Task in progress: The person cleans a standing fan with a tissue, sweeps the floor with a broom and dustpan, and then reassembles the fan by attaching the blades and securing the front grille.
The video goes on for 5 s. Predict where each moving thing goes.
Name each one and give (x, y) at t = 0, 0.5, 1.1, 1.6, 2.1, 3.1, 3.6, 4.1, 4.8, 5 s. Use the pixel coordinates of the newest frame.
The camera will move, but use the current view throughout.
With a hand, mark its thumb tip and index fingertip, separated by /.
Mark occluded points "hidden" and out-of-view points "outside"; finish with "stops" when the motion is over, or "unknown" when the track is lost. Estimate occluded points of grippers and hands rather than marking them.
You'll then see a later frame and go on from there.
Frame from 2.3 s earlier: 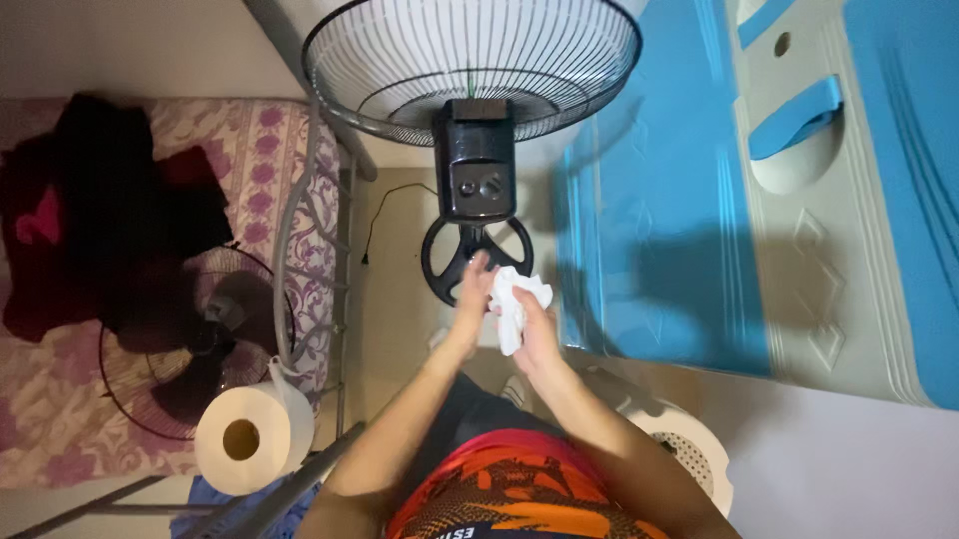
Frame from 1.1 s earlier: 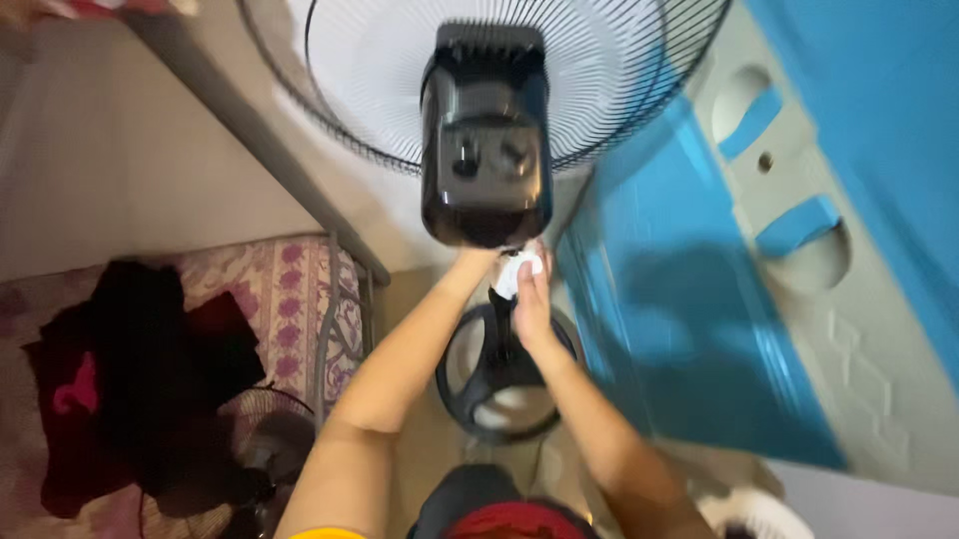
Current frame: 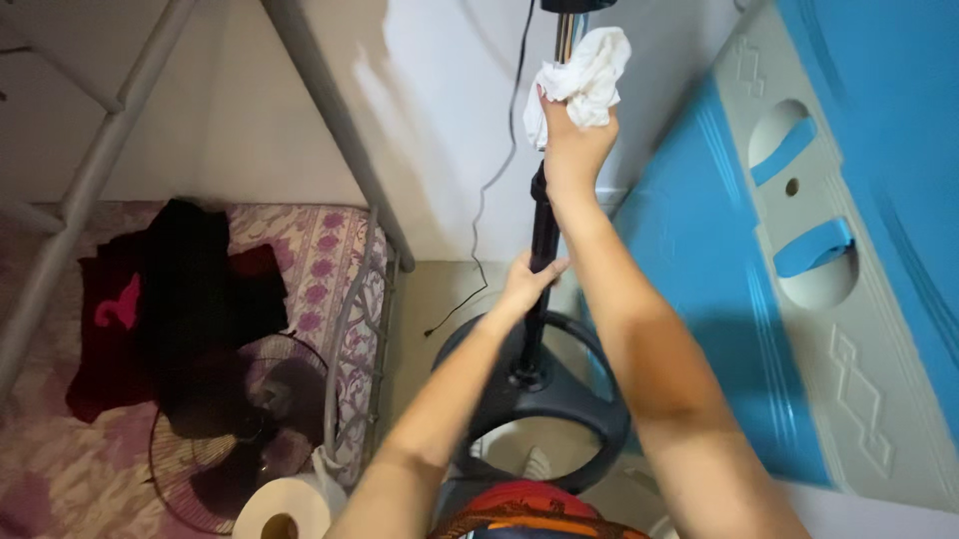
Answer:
black standing fan: (545, 210) (538, 215) (531, 230) (520, 232) (520, 240) (522, 232) (523, 230) (496, 178) (522, 295) (531, 297)
crumpled white tissue: (581, 78) (567, 212) (552, 241) (517, 365) (527, 334) (544, 279) (533, 369) (567, 225) (540, 353) (551, 348)
left hand: (567, 263)/(556, 268) (557, 260)/(551, 259) (506, 199)/(493, 167) (559, 136)/(543, 167) (557, 142)/(544, 165) (551, 145)/(538, 175) (559, 141)/(545, 160) (526, 216)/(524, 204) (533, 337)/(512, 310) (533, 345)/(522, 330)
right hand: (549, 94)/(566, 82) (558, 225)/(550, 194) (555, 216)/(535, 217) (518, 344)/(509, 345) (526, 290)/(513, 301) (539, 289)/(559, 269) (533, 333)/(523, 335) (570, 202)/(562, 190) (552, 305)/(538, 297) (562, 300)/(545, 298)

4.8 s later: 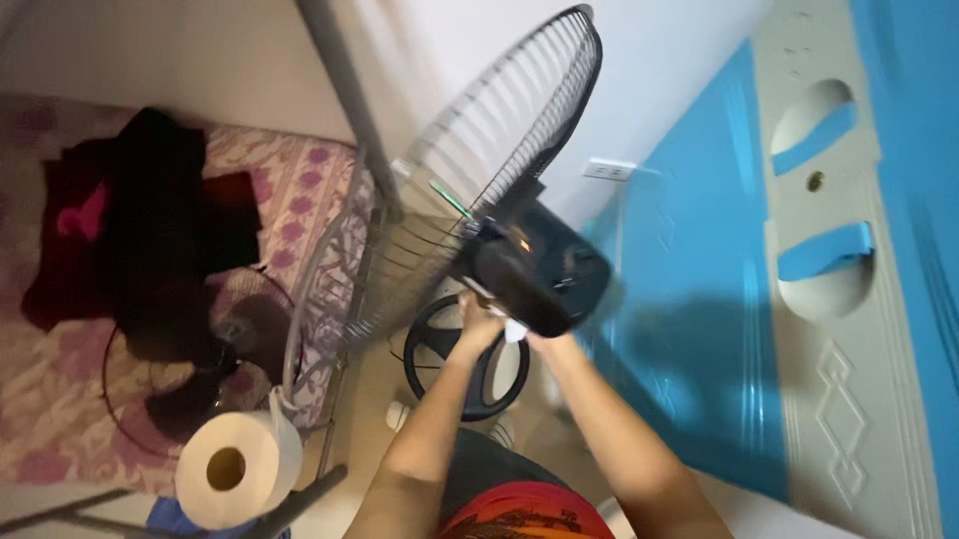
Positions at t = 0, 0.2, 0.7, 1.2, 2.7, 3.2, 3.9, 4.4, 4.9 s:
black standing fan: (506, 266) (515, 270) (516, 249) (563, 236) (546, 216) (550, 228) stops
crumpled white tissue: (515, 329) (528, 326) (530, 293) hidden (544, 344) (536, 392) outside outside outside
left hand: (511, 312)/(494, 281) (510, 320)/(501, 303) (510, 333)/(507, 327) (431, 258)/(408, 229) (473, 99)/(479, 89) (471, 175)/(463, 128) outside outside outside
right hand: (535, 281)/(522, 271) (546, 277)/(529, 273) (540, 233)/(519, 230) (573, 213)/(556, 208) (563, 328)/(572, 320) (526, 387)/(531, 390) outside outside outside

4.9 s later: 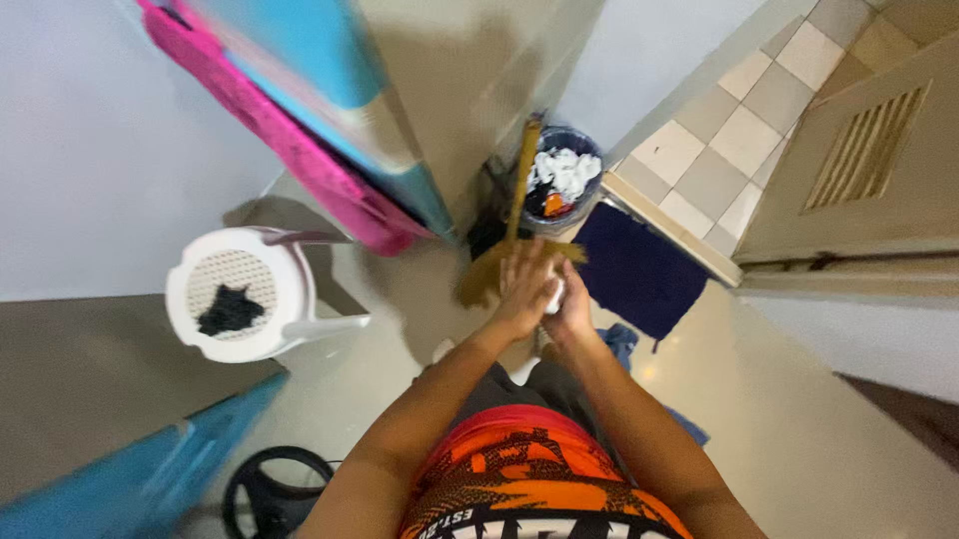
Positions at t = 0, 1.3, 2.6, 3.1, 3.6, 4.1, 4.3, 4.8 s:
black standing fan: (276, 497) (276, 497) outside outside outside (476, 477) (562, 486) outside
left hand: (555, 285)/(548, 260) (387, 391)/(388, 383) outside outside outside (473, 333)/(442, 331) (573, 317)/(533, 313) (810, 383)/(768, 378)
right hand: (573, 269)/(547, 267) (378, 373)/(381, 377) outside outside outside (461, 457)/(476, 458) (543, 448)/(559, 448) (740, 503)/(753, 504)

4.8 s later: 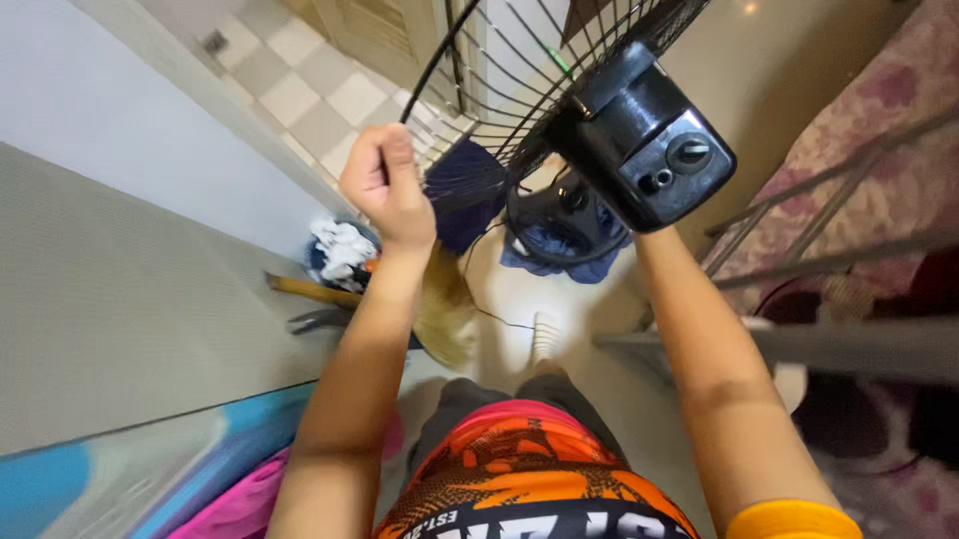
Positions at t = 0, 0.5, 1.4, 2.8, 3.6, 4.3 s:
black standing fan: (607, 135) (652, 60) (683, 61) (711, 22) (718, 19) (818, 385)
left hand: (395, 131)/(411, 151) (546, 39)/(548, 54) (564, 37)/(571, 37) (650, 210)/(644, 208) (654, 148)/(647, 110) (605, 199)/(602, 176)
right hand: (617, 148)/(620, 138) (642, 111)/(646, 105) (642, 144)/(632, 127) (674, 172)/(676, 177) (770, 46)/(755, 26) (676, 198)/(680, 203)

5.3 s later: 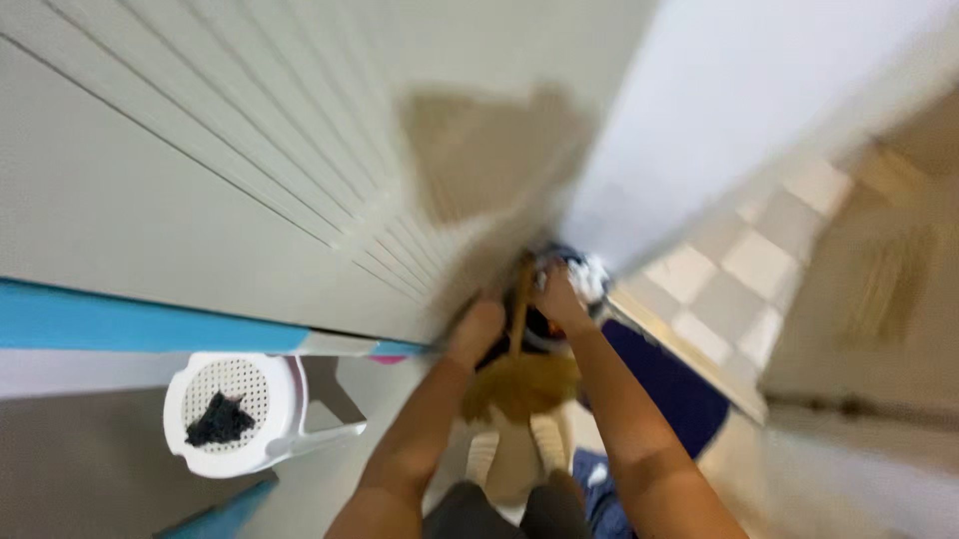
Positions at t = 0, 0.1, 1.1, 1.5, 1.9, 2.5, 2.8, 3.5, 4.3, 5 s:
yellow straw broom: (515, 356) (513, 343) (495, 426) outside outside outside outside outside outside outside
black long-handled dustpan: (494, 347) (483, 307) (414, 490) outside outside outside outside outside outside outside
left hand: (487, 308)/(487, 297) (482, 321)/(484, 312) outside outside outside outside outside outside outside outside
right hand: (526, 287)/(541, 254) (526, 269)/(542, 242) (566, 401)/(569, 388) (390, 505)/(381, 482) outside outside outside outside outside outside

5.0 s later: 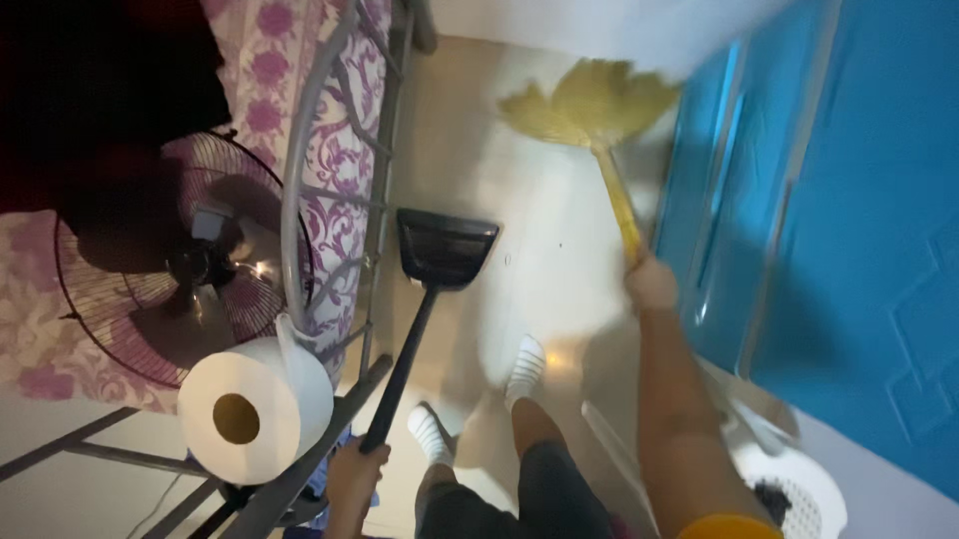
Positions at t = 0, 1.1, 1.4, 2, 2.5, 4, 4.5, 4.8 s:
yellow straw broom: (604, 157) (612, 254) (553, 215) (563, 373) (580, 483) (642, 424) (640, 538) outside
black long-handled dustpan: (441, 273) (453, 217) (466, 180) (489, 242) (512, 321) (548, 344) stops
white plastic stool: (779, 494) (779, 494) (779, 494) (779, 494) (779, 494) (771, 537) (881, 533) (882, 472)
left hand: (388, 452)/(382, 454) (371, 395)/(373, 397) (375, 372)/(376, 374) (383, 374)/(380, 377) (451, 371)/(437, 343) (730, 507)/(731, 471) (832, 517)/(835, 503) (824, 481)/(825, 466)
right hand: (635, 263)/(641, 250) (616, 397)/(639, 373) (541, 306)/(546, 296) (566, 520)/(573, 490) outside outside/(609, 529) outside outside

